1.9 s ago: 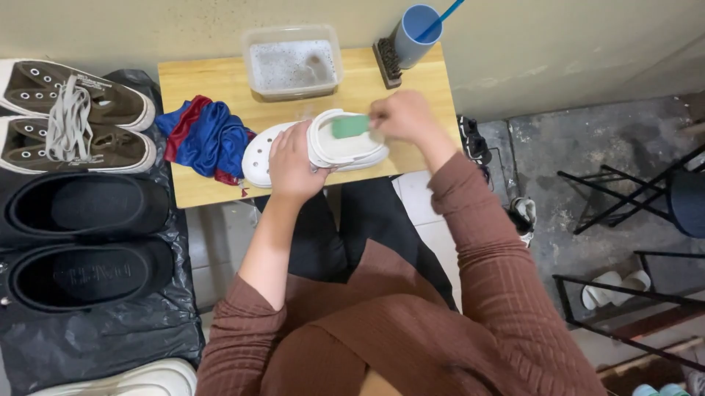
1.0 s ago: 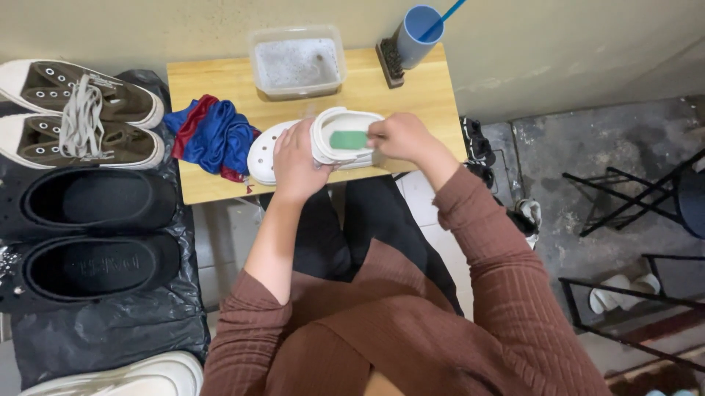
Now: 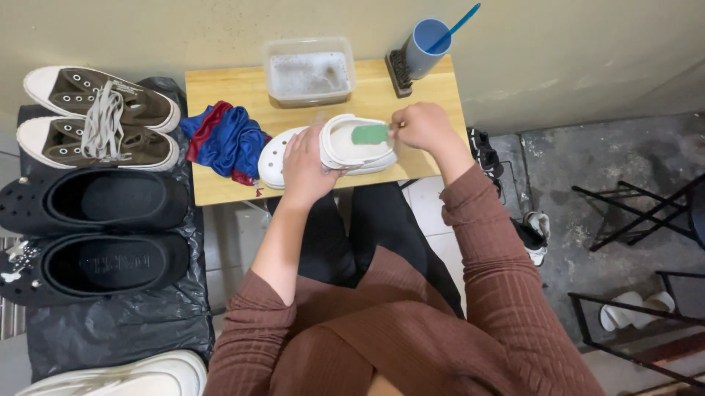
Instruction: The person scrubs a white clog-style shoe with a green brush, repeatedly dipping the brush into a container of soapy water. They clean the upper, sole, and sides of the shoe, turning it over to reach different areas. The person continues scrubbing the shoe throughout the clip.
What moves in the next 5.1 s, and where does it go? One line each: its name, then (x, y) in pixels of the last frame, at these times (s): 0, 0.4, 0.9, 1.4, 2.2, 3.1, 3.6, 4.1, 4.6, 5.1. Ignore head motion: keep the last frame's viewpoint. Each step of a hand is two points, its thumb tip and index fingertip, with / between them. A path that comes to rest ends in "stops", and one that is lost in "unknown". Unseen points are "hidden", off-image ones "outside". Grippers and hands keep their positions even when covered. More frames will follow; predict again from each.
green scrub brush: (374, 133) (376, 130) (348, 143) (372, 136) (376, 136) (384, 124) (377, 123) (373, 126) (381, 135) (354, 144)
right hand: (393, 133)/(393, 133) (393, 129)/(393, 126) (360, 149)/(361, 145) (388, 132)/(388, 133) (394, 131)/(390, 132) (403, 122)/(404, 117) (396, 117)/(404, 112) (391, 123)/(399, 118) (400, 135)/(405, 136) (371, 147)/(376, 148)

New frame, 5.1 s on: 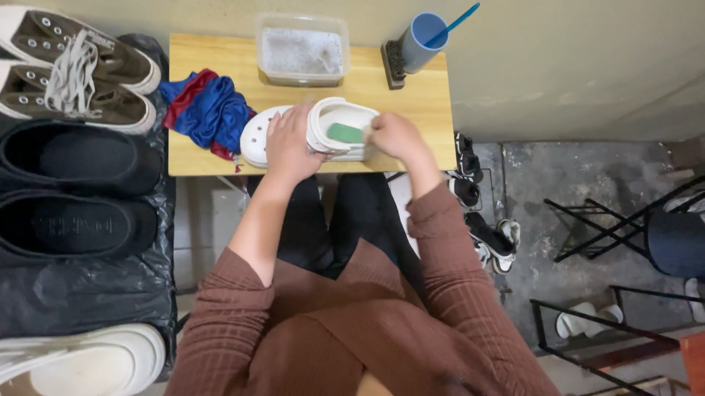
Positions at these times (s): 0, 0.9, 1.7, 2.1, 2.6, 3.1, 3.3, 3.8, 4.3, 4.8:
white clog shoe: (312, 133) (316, 134) (320, 134) (320, 134) (320, 134) (320, 134) (320, 134) (324, 129) (321, 138) (324, 143)
green scrub brush: (350, 134) (358, 133) (368, 133) (366, 133) (364, 135) (367, 133) (385, 128) (396, 119) (389, 111) (379, 43)
clear plastic container of soapy water: (302, 49) (302, 49) (301, 57) (308, 56) (334, 55) stops
left hand: (331, 156)/(313, 107) (328, 158)/(317, 107) (261, 73)/(257, 55) (269, 76)/(258, 58) (302, 74)/(293, 58) (290, 72)/(278, 58) (277, 108)/(268, 78) (295, 163)/(271, 117) (284, 155)/(249, 115) (291, 171)/(260, 126)
right hand: (366, 139)/(371, 140) (378, 135)/(378, 137) (380, 142)/(389, 150) (378, 144)/(387, 151) (376, 145)/(387, 151) (376, 145)/(387, 148) (394, 141)/(400, 144) (378, 144)/(396, 123) (392, 129)/(395, 134) (381, 61)/(386, 62)

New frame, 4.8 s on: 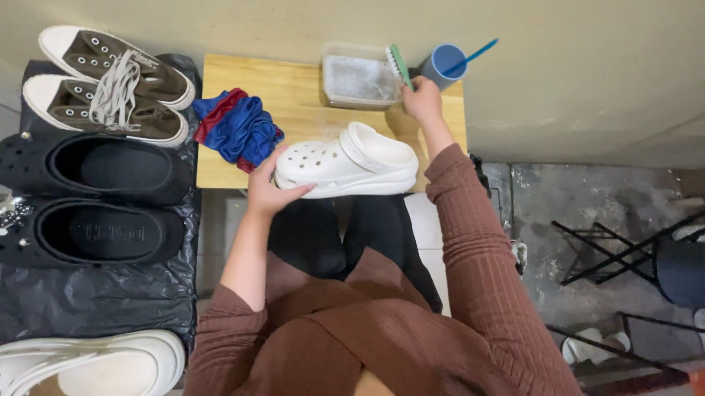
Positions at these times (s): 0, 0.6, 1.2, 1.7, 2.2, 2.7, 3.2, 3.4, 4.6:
green scrub brush: (401, 67) (396, 69) (381, 65) (388, 70) (360, 80) (358, 86) (357, 80) (355, 85) (353, 75)
clear plastic container of soapy water: (360, 77) (356, 79) (343, 74) stops
left hand: (311, 189)/(284, 145) (321, 187)/(297, 150) (324, 189)/(300, 150) (323, 185)/(300, 147) (318, 180)/(296, 143) (319, 181)/(291, 136) (320, 180)/(291, 137) (319, 182)/(291, 139) (314, 171)/(293, 134)
right hand: (402, 84)/(406, 85) (399, 88)/(403, 91) (386, 85)/(391, 91) (394, 87)/(397, 93) (376, 88)/(378, 89) (374, 88)/(374, 87) (371, 85)/(372, 82) (371, 84)/(373, 81) (358, 87)/(363, 83)

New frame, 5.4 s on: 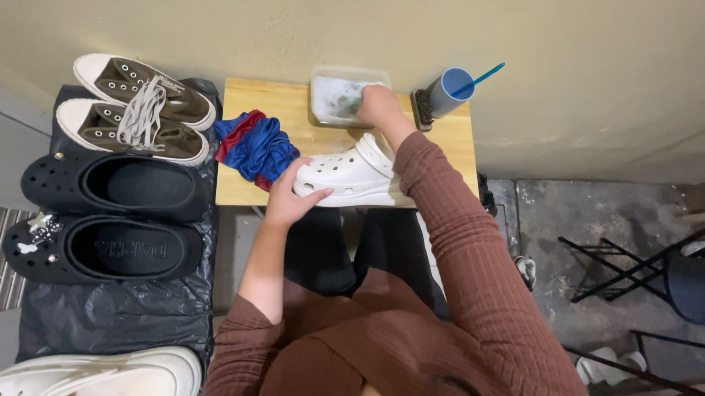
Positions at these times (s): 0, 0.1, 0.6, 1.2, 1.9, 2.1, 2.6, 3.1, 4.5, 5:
green scrub brush: (351, 105) (352, 103) (349, 105) (357, 102) (354, 98) (352, 96) (343, 101) (343, 97) (378, 106) (382, 93)
right hand: (360, 108)/(363, 107) (358, 109)/(360, 109) (363, 109)/(365, 108) (370, 110)/(373, 108) (360, 109)/(361, 109) (361, 104)/(363, 102) (354, 106)/(352, 108) (353, 101)/(354, 102) (388, 117)/(392, 115) (391, 107)/(396, 108)

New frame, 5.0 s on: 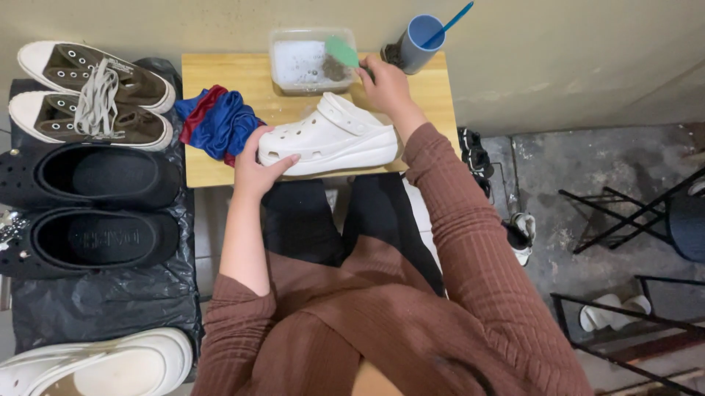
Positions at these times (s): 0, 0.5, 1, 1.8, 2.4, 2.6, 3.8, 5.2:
white clog shoe: (328, 140) (329, 139) (326, 138) (315, 139) (311, 135) (306, 128) (323, 127) (335, 114)
green scrub brush: (346, 54) (346, 63) (356, 45) (379, 94) (373, 87) (371, 82) (305, 157) (300, 112)
left hand: (294, 158)/(273, 132) (294, 158)/(274, 131) (292, 154)/(270, 130) (278, 132)/(264, 134) (279, 115)/(262, 133) (268, 119)/(253, 113) (317, 167)/(281, 112) (323, 145)/(299, 111)
right hand: (357, 69)/(363, 69) (359, 75)/(362, 77) (368, 68)/(373, 69) (387, 118)/(384, 111) (380, 108)/(376, 101) (377, 105)/(375, 98) (321, 190)/(318, 174) (319, 157)/(310, 127)

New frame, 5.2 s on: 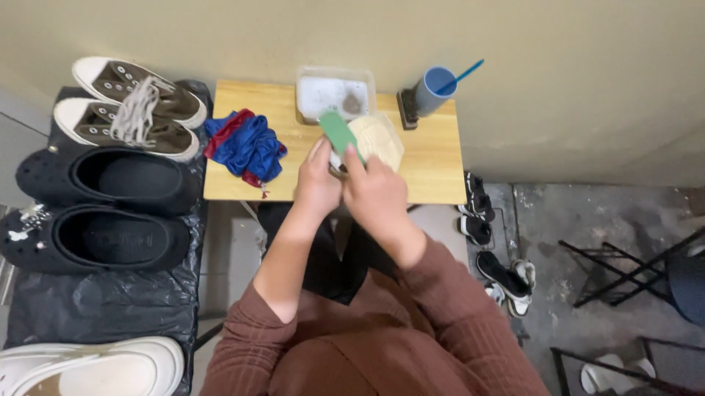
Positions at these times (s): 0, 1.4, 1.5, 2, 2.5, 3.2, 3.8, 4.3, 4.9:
white clog shoe: (368, 141) (363, 138) (362, 140) (357, 142) (361, 140) (345, 145) (354, 148) (360, 137) (362, 147)
green scrub brush: (340, 135) (328, 127) (327, 133) (333, 165) (338, 150) (337, 118) (359, 111) (342, 140) (348, 166)
left hand: (354, 168)/(336, 135) (340, 178)/(291, 132) (339, 179)/(292, 128) (339, 170)/(288, 123) (346, 177)/(289, 120) (347, 175)/(295, 120) (349, 176)/(294, 120) (340, 173)/(287, 121) (343, 180)/(293, 130)
right hand: (352, 177)/(348, 149) (345, 162)/(338, 143) (346, 166)/(339, 149) (356, 183)/(353, 183) (364, 171)/(362, 169) (353, 140)/(353, 137) (362, 134)/(365, 134) (357, 166)/(358, 164) (367, 197)/(359, 181)

